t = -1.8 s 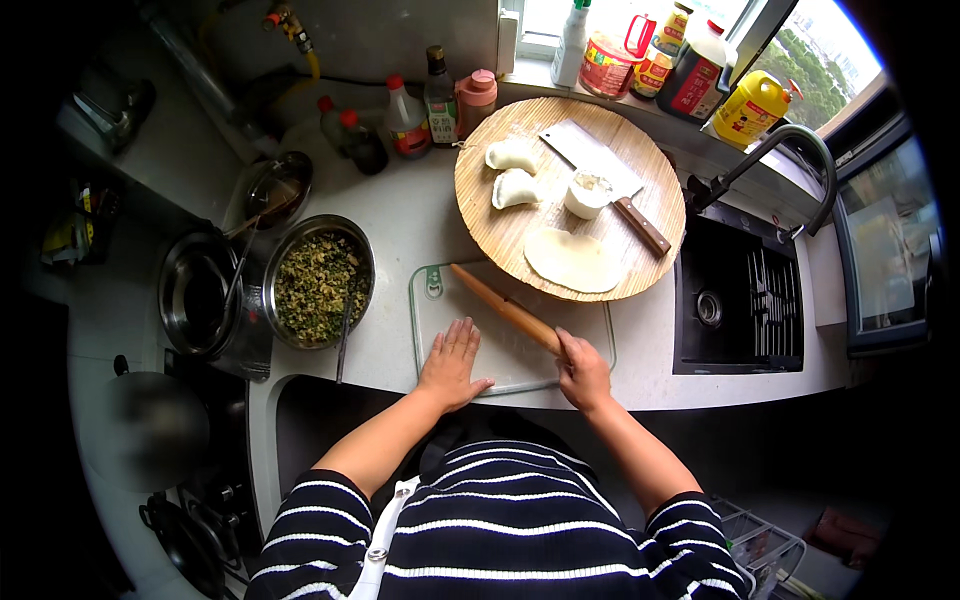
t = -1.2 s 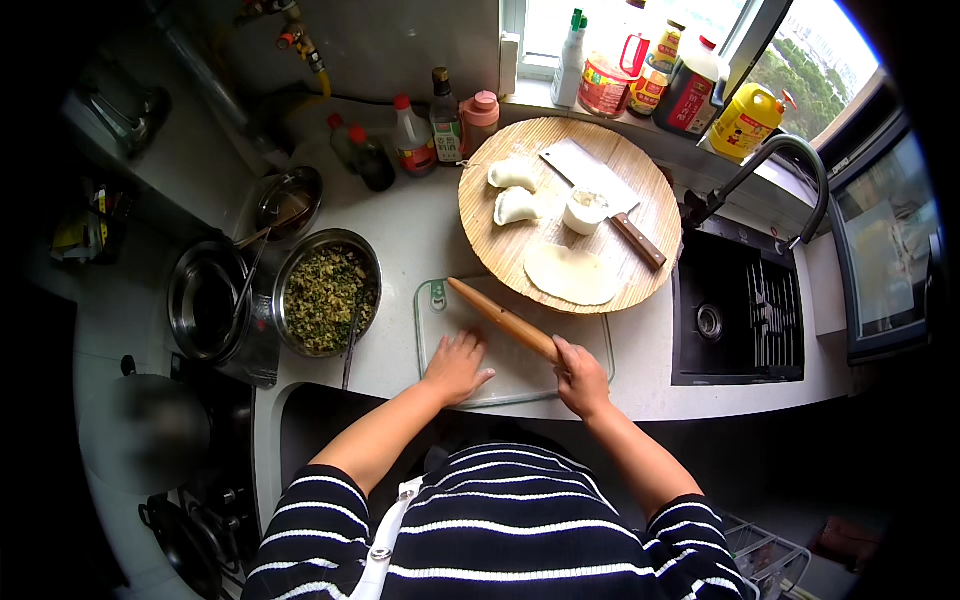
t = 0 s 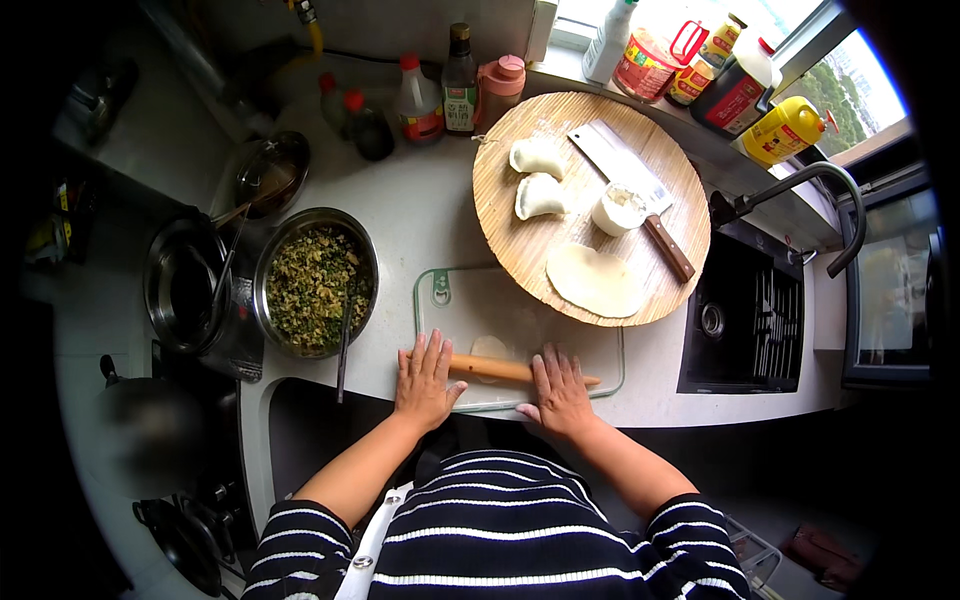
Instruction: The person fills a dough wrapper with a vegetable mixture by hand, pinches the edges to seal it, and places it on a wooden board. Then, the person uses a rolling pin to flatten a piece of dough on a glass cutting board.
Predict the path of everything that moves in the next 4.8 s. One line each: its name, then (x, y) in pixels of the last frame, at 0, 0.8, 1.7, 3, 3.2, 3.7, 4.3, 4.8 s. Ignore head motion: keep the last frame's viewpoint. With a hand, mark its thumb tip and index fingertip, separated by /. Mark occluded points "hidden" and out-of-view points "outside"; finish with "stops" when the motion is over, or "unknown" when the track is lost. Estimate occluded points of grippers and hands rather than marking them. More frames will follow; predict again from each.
wooden rolling pin: (499, 369) (500, 372) (516, 355) (511, 350) (504, 368) (542, 352) (535, 350) (502, 370)
flattened piece of dough: (489, 355) (489, 355) (489, 355) (489, 355) (489, 355) (487, 359) (475, 373) (480, 352)
left hand: (463, 388)/(445, 343) (458, 392)/(444, 347) (458, 335)/(454, 316) (467, 319)/(449, 281) (457, 356)/(444, 316) (473, 355)/(460, 333) (480, 387)/(479, 369) (459, 370)/(446, 326)
right hand: (519, 405)/(539, 352) (512, 423)/(535, 369) (554, 390)/(552, 362) (523, 362)/(558, 318) (521, 395)/(541, 354) (578, 389)/(581, 365) (571, 388)/(576, 364) (537, 387)/(536, 357)

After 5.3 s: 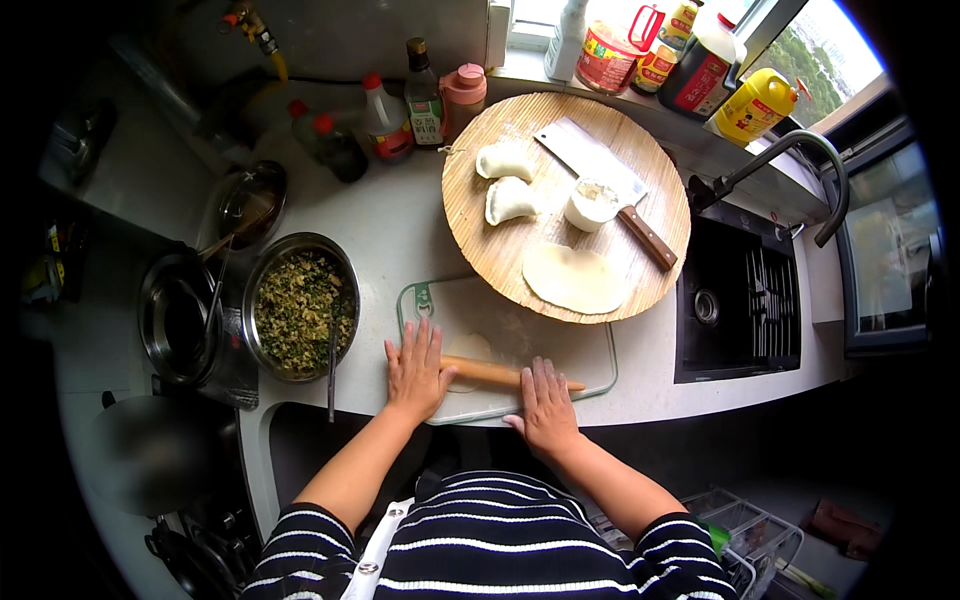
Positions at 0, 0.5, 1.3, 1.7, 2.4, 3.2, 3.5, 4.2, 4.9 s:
wooden rolling pin: (489, 372) (490, 376) (497, 371) (562, 353) (577, 361) stops
flattened piece of dough: (468, 361) (468, 361) (468, 361) (466, 359) (485, 374) (483, 394) (488, 392) (490, 392) (495, 398)
left hand: (451, 370)/(434, 328) (450, 369)/(426, 327) (455, 363)/(435, 323) (463, 354)/(447, 328) (481, 374)/(481, 360) (483, 382)/(484, 380) (487, 381)/(486, 377) (489, 385)/(484, 372) (490, 392)/(491, 351)
right hand: (506, 415)/(532, 364) (503, 432)/(524, 380) (523, 397)/(529, 362) (571, 390)/(582, 358) (504, 354)/(498, 343) (487, 378)/(488, 369) (498, 378)/(498, 364) (495, 380)/(493, 369) (496, 388)/(490, 375)

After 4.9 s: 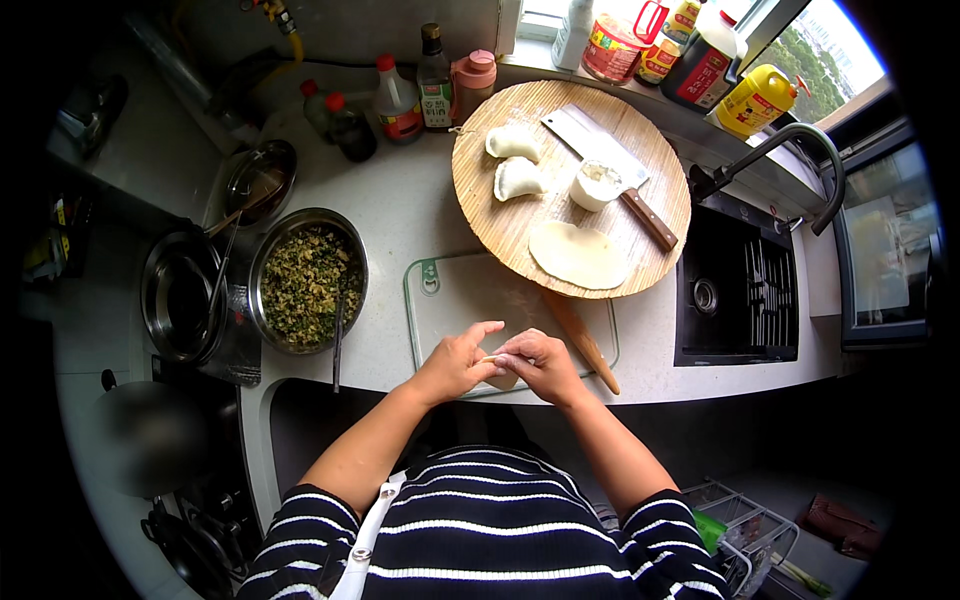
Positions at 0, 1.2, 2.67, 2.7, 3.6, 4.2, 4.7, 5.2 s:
wooden rolling pin: (579, 339) (579, 339) (494, 356) (494, 353) (542, 334) (501, 333) (499, 340) (499, 347)
flattened piece of dough: (501, 371) (486, 340) (473, 339) (473, 339) (471, 345) (469, 356) stops
left hand: (496, 366)/(497, 325) (480, 340)/(484, 332) (444, 325)/(423, 287) (445, 316)/(423, 278) (485, 356)/(485, 312) (455, 321)/(435, 282) unknown
right hand: (501, 362)/(495, 349) (502, 342)/(503, 324) (494, 369)/(517, 323) (493, 366)/(519, 319) (561, 367)/(566, 336) (504, 347)/(519, 307) (502, 361)/(531, 310) (521, 371)/(532, 337)

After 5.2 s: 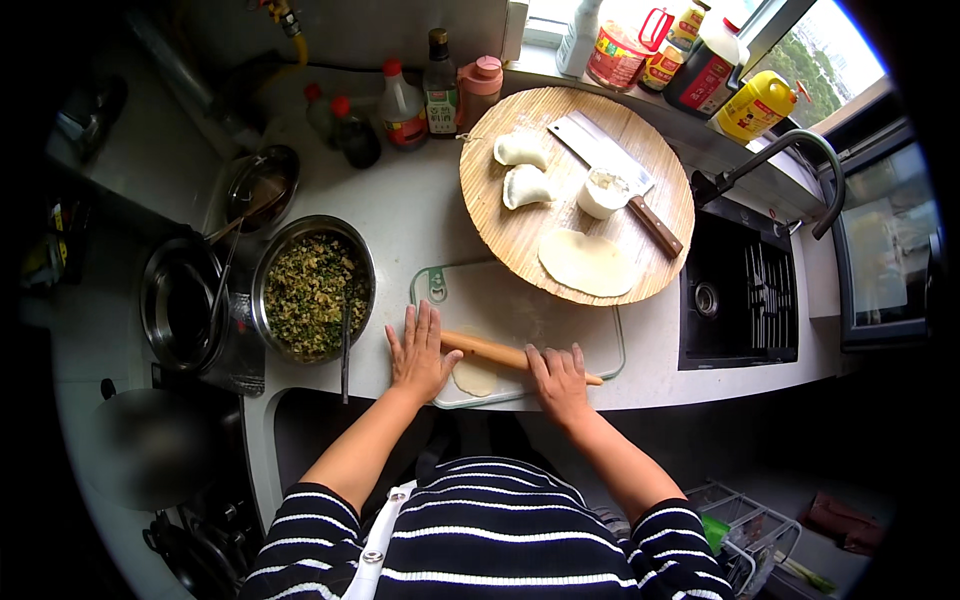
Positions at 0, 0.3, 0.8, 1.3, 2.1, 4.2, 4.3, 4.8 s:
wooden rolling pin: (507, 355) (530, 334) (514, 337) (506, 352) (512, 330) (504, 351) (514, 325) (517, 335)
flattened piece of dough: (477, 363) (480, 347) (481, 338) stops
left hand: (457, 354)/(430, 310) (500, 401)/(479, 347) (478, 309)/(455, 269) unknown
right hand: (528, 379)/(538, 345) (556, 375)/(565, 345) (516, 353)/(541, 310) (514, 389)/(542, 340) (520, 347)/(549, 303) (509, 395)/(537, 340) (514, 346)/(547, 299) (548, 369)/(549, 340)

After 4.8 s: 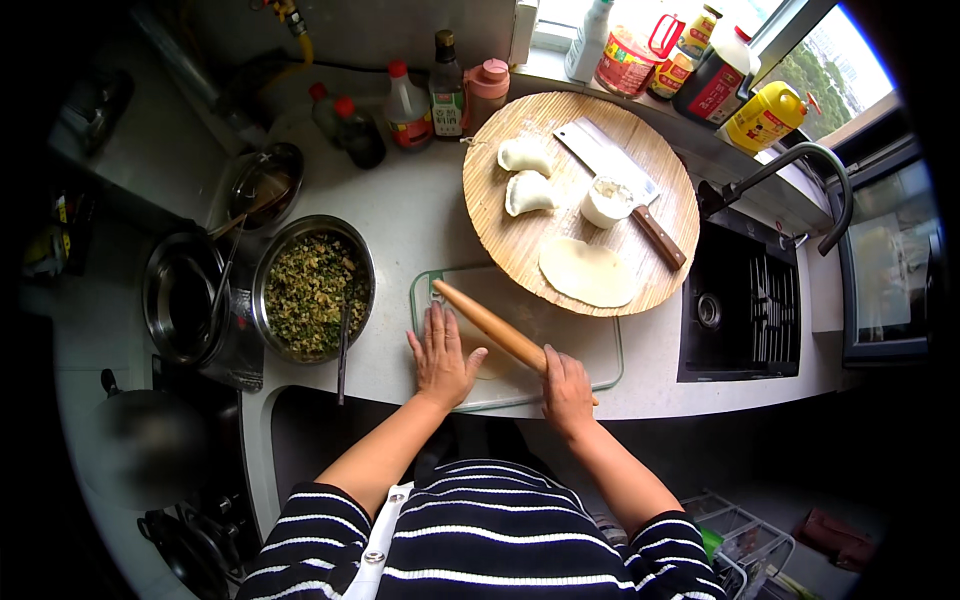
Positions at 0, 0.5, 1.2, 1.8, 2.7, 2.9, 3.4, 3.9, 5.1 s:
wooden rolling pin: (514, 342) (503, 371) (506, 320) (506, 353) (509, 347) (497, 378) (495, 383) (518, 357) (511, 356)
left hand: (481, 352)/(446, 311) (457, 377)/(430, 330) (462, 296)/(432, 261) (459, 342)/(438, 303) (455, 331)/(433, 291) (442, 388)/(420, 345) (447, 389)/(425, 344) (483, 375)/(460, 322) (470, 342)/(443, 298)
right hand: (546, 377)/(547, 347) (537, 385)/(534, 356) (507, 340)/(530, 293) (508, 393)/(531, 340) (516, 378)/(545, 329) (513, 435)/(533, 381) (532, 403)/(526, 373) (544, 380)/(547, 348) (526, 380)/(555, 333)

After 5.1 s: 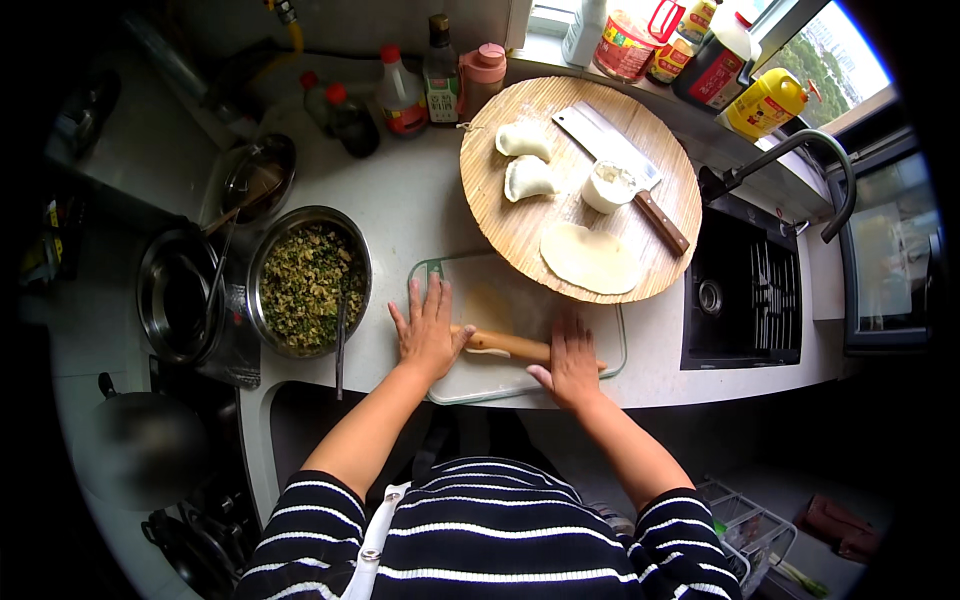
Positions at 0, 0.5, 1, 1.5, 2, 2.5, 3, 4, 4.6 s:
wooden rolling pin: (513, 345) (540, 330) (540, 327) (499, 359) (492, 348) (496, 335) (503, 364) (609, 348) (609, 348)
flattened piece of dough: (489, 321) (489, 321) (476, 338) (476, 346) (476, 346) (476, 346) (476, 346) (475, 352) (496, 325)
left hand: (470, 331)/(442, 287) (485, 366)/(453, 317) (466, 373)/(477, 338) (454, 377)/(417, 331) (457, 364)/(422, 318) (451, 361)/(419, 314) (443, 370)/(422, 329) (472, 335)/(467, 316) (467, 313)/(471, 302)
right hand: (529, 369)/(557, 321) (570, 373)/(575, 346) (574, 367)/(578, 340) (540, 360)/(535, 336) (518, 385)/(540, 332) (513, 364)/(542, 308) (550, 371)/(546, 346) (514, 351)/(515, 339) (524, 300)/(511, 296)

